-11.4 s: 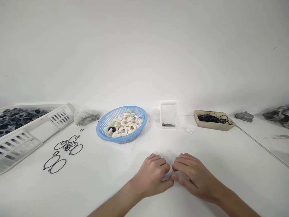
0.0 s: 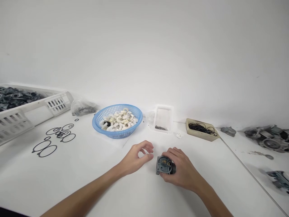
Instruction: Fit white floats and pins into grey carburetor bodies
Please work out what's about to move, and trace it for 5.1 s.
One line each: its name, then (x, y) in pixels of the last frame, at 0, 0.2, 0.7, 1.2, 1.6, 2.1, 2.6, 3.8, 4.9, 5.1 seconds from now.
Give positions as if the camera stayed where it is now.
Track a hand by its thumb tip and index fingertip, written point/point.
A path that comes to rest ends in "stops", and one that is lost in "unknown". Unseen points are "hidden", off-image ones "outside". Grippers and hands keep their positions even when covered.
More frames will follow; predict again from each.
black horseshoe-shaped float: (107, 124) (107, 124) (107, 124) (109, 121) (143, 117) (167, 150) (165, 162) stops
small metal pin: hidden hidden hidden hidden hidden hidden hidden hidden (168, 135) (172, 154)
left hand: (152, 155)/(154, 151) (154, 165)/(156, 157) (116, 117)/(115, 115) (115, 119)/(113, 116) (140, 119)/(139, 123) (169, 158)/(166, 158) (160, 153)/(160, 152) (165, 173)/(165, 161) (165, 172)/(164, 161) (164, 170)/(165, 161)
right hand: (165, 172)/(163, 162) (164, 171)/(162, 163) (166, 172)/(161, 164) (166, 171)/(161, 163) (163, 173)/(161, 158) (167, 159)/(170, 146) (169, 169)/(165, 158) (159, 127)/(161, 125) (167, 135)/(169, 136) (171, 152)/(173, 152)

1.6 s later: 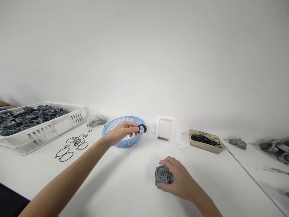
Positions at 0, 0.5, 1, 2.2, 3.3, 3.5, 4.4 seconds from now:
black horseshoe-shaped float: (142, 128) (162, 158) (162, 171) (161, 173) (161, 173) (162, 172) (163, 172)
small metal pin: hidden hidden hidden hidden (168, 145) (170, 164) (169, 168)
left hand: (140, 129)/(140, 133) (163, 164)/(161, 166) (157, 161)/(158, 160) (163, 182)/(163, 171) (163, 181)/(163, 170) (162, 179)/(163, 170) (163, 176)/(167, 168)
right hand: (162, 182)/(160, 167) (163, 167)/(165, 154) (166, 177)/(162, 167) (161, 138)/(163, 136) (167, 145)/(169, 146) (169, 161)/(171, 162) (169, 163)/(171, 166)

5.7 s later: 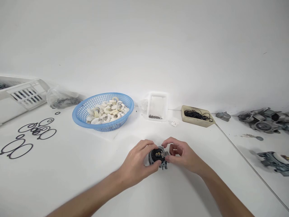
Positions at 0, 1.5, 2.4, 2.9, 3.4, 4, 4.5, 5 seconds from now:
left hand: (157, 161)/(160, 151) (158, 162)/(160, 152) (158, 161)/(159, 151) (159, 161)/(160, 150) (159, 161)/(159, 150) (152, 164)/(156, 151) (155, 163)/(159, 153) (156, 162)/(159, 152)

